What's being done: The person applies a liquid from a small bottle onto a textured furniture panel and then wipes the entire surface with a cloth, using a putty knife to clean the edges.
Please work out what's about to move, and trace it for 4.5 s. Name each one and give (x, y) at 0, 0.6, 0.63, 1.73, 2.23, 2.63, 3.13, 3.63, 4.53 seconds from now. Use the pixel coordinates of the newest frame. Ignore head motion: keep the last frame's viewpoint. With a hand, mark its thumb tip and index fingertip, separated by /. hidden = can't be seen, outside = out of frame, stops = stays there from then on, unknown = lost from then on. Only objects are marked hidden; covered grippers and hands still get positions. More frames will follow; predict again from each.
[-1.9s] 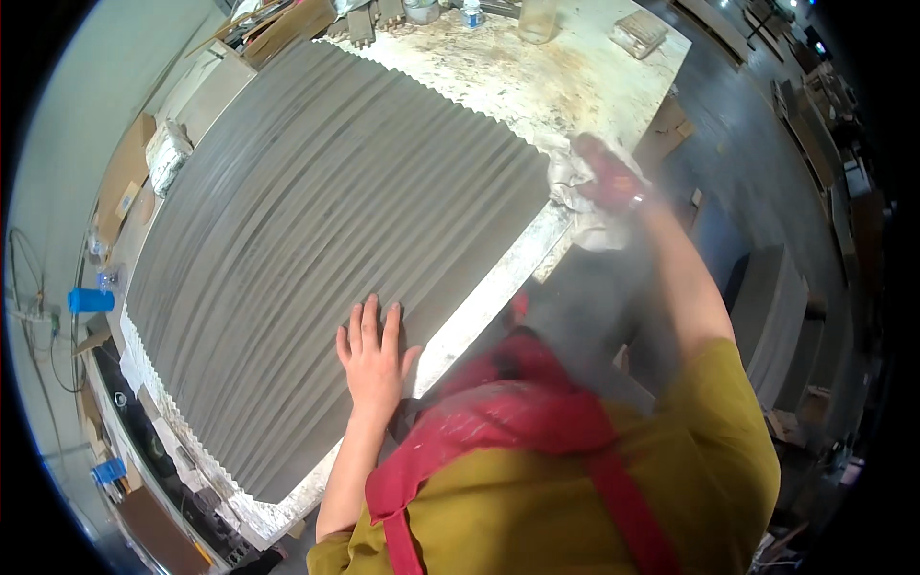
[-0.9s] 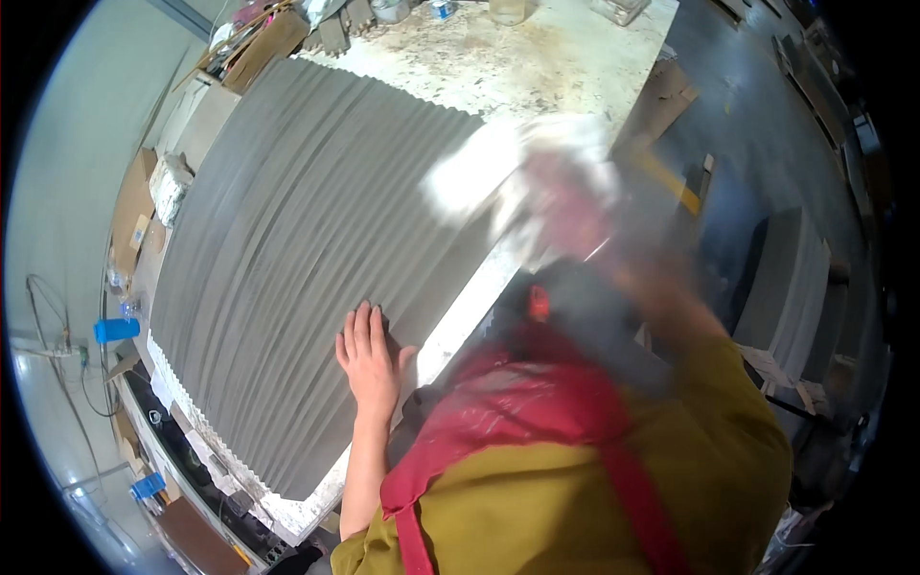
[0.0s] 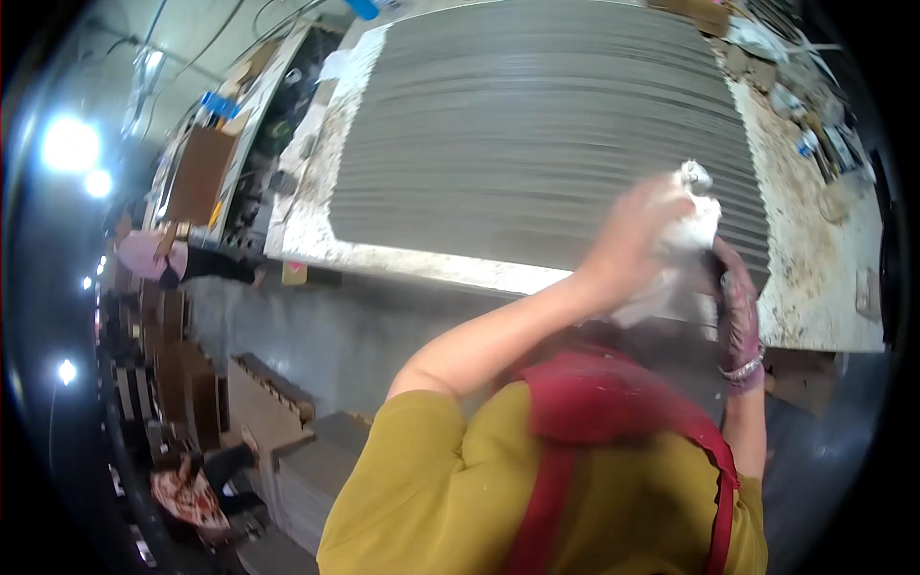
white cloth rag: (687, 237) (332, 193) (320, 214) (551, 152) (624, 162) (354, 154) (421, 119) (547, 90) (397, 51)
left hand: (668, 268)/(689, 212) (356, 208)/(346, 187) (332, 204)/(319, 184) (579, 187)/(586, 153) (649, 205)/(657, 166) (368, 135)/(363, 133) (454, 135)/(444, 114) (571, 122)/(574, 88) (409, 57)/(397, 49)
right hand: (731, 270)/(714, 242) (698, 232)/(700, 200) (698, 232)/(701, 200) (697, 240)/(703, 211) (704, 238)/(708, 208) (707, 237)/(709, 210) (702, 197)/(716, 169) (705, 197)/(716, 167) (699, 208)/(715, 177)

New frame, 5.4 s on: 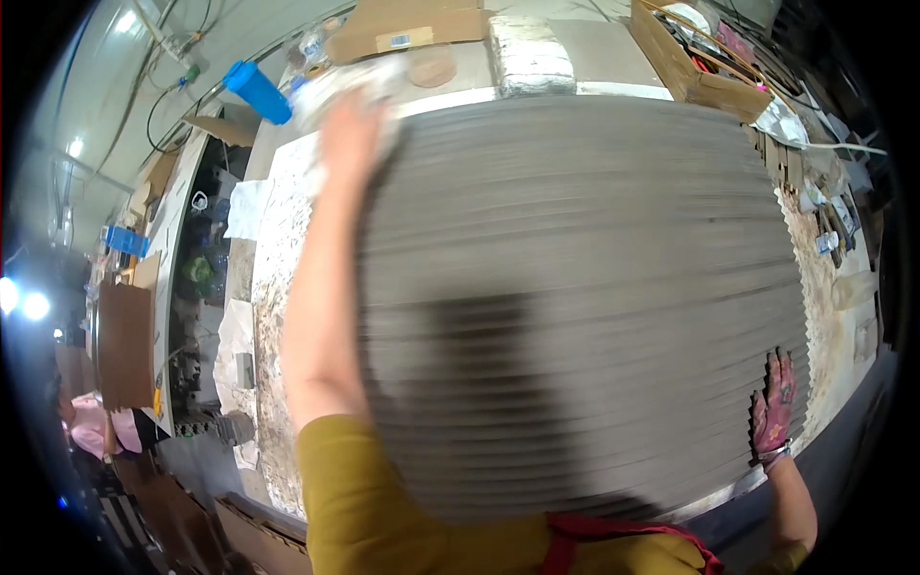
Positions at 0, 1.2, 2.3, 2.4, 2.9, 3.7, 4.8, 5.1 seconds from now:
white cloth rag: (352, 103) (551, 91) (743, 150) (681, 228) (712, 263) (821, 322) (825, 351) (825, 351)
left hand: (401, 107)/(378, 94) (426, 263)/(403, 221) (425, 261)/(406, 227) (417, 263)/(398, 228) (410, 256)/(393, 224) (532, 531)/(520, 500) (436, 509)/(375, 508) (436, 507)/(375, 505)
right hand: (757, 395)/(776, 358) (494, 187)/(481, 143) (731, 194)/(727, 170) (706, 260)/(707, 227) (723, 309)/(717, 287) (830, 335)/(832, 315) (779, 410)/(789, 380) (707, 482)/(714, 453)

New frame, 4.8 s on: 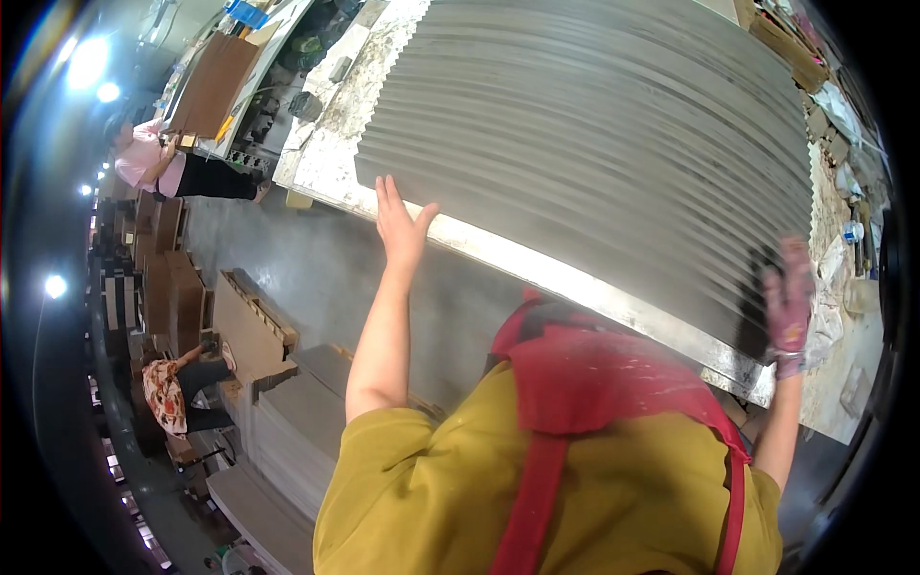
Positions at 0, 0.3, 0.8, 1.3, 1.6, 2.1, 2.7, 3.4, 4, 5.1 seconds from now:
small gray sanding block: (341, 69) (341, 69) (341, 69) (341, 69) (341, 69) (341, 69) (341, 69) (348, 66) (348, 56) (441, 171)
left hand: (435, 207)/(388, 178) (437, 204)/(390, 173) (422, 196)/(400, 159) (398, 176)/(371, 132) (397, 179)/(371, 133) (397, 181)/(371, 135) (403, 171)/(375, 131) (348, 67)/(340, 62) (349, 65)/(343, 51) (425, 182)/(433, 155)
right hand: (772, 277)/(786, 242) (686, 316)/(701, 273) (683, 288)/(706, 253) (679, 290)/(706, 258) (679, 293)/(707, 261) (675, 296)/(708, 261) (675, 268)/(701, 236) (681, 273)/(705, 242) (675, 270)/(701, 239) (678, 265)/(696, 233)

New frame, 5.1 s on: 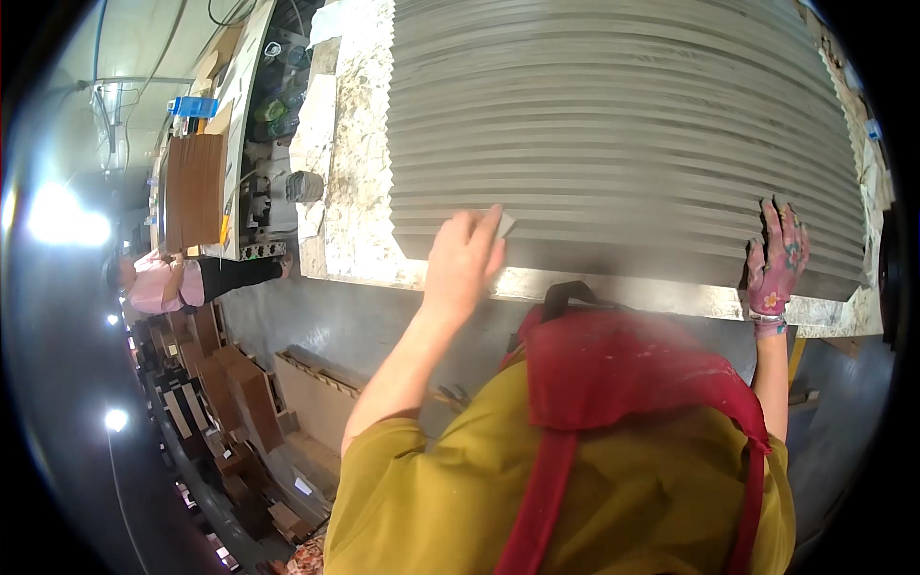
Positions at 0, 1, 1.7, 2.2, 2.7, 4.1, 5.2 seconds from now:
stack of gray furniture panels: (618, 122) (618, 122) (618, 122) (618, 122) (618, 122) (675, 97) (772, 132)
small gray sanding block: (502, 226) (561, 225) (587, 231) (556, 219) (336, 155) hidden hidden
left hand: (486, 242)/(484, 210) (553, 243)/(549, 210) (584, 246)/(589, 212) (547, 237)/(549, 201) (336, 164)/(323, 147) outside outside
right hand: (759, 240)/(769, 203) (757, 239)/(768, 201) (750, 242)/(767, 207) (761, 239)/(770, 205) (763, 243)/(772, 209) (656, 295)/(673, 292) (645, 235)/(648, 239)

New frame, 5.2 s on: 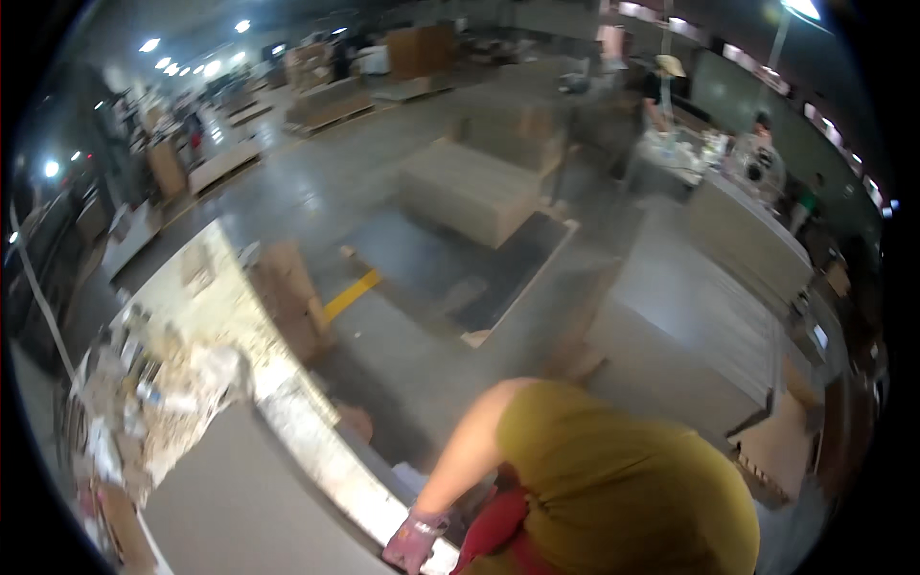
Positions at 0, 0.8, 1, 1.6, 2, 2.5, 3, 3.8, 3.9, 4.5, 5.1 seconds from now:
white cloth rag: (213, 374) (220, 359) (180, 388) (203, 358) (230, 354) (204, 347) (179, 365) (283, 281) (289, 275) (186, 313) (218, 339)
stack of gray furniture panels: (252, 510) (302, 562) (298, 572) (282, 566) outside stops
left hand: outside outside outside outside outside (337, 436)/(326, 430) (297, 450)/(289, 445) (109, 500)/(105, 462) unknown
right hand: (417, 572)/(416, 565) (211, 359)/(208, 354) (170, 399)/(160, 391) (228, 380)/(219, 379) (236, 339)/(231, 329) (221, 339)/(215, 326) (193, 325)/(180, 330) (298, 218)/(285, 221) (289, 212)/(277, 212) (167, 262)/(165, 269) (171, 324)/(169, 325)

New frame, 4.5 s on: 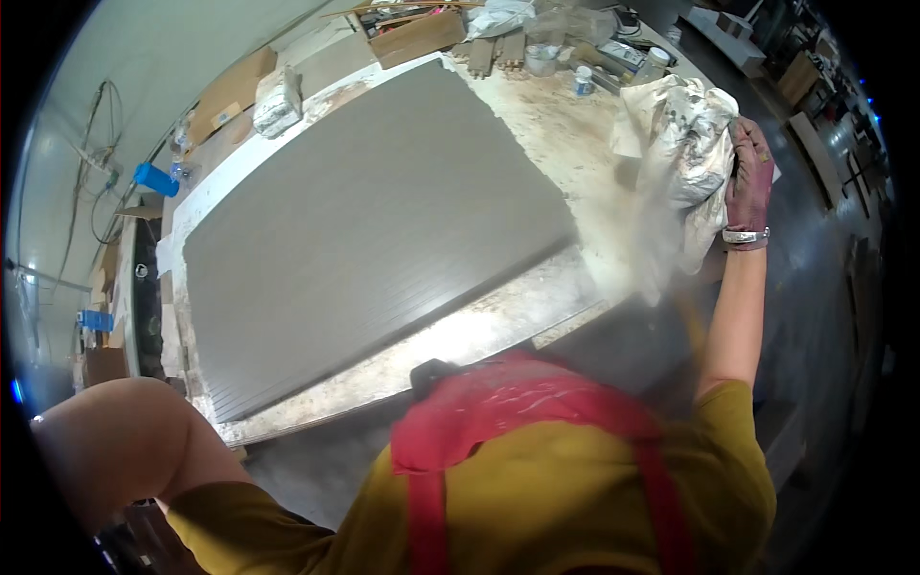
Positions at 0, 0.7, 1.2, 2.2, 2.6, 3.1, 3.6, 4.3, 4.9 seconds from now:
white cloth rag: (678, 158) (649, 214) (633, 174) (650, 185) (616, 198) (659, 241) (675, 264) (644, 240) (624, 249)
clear bottle with white cap: (650, 69) (650, 69) (650, 69) (650, 69) (650, 69) (650, 69) (655, 89) (623, 162) (607, 181)
right hand: (736, 128)/(726, 123) (662, 140)/(660, 136) unknown

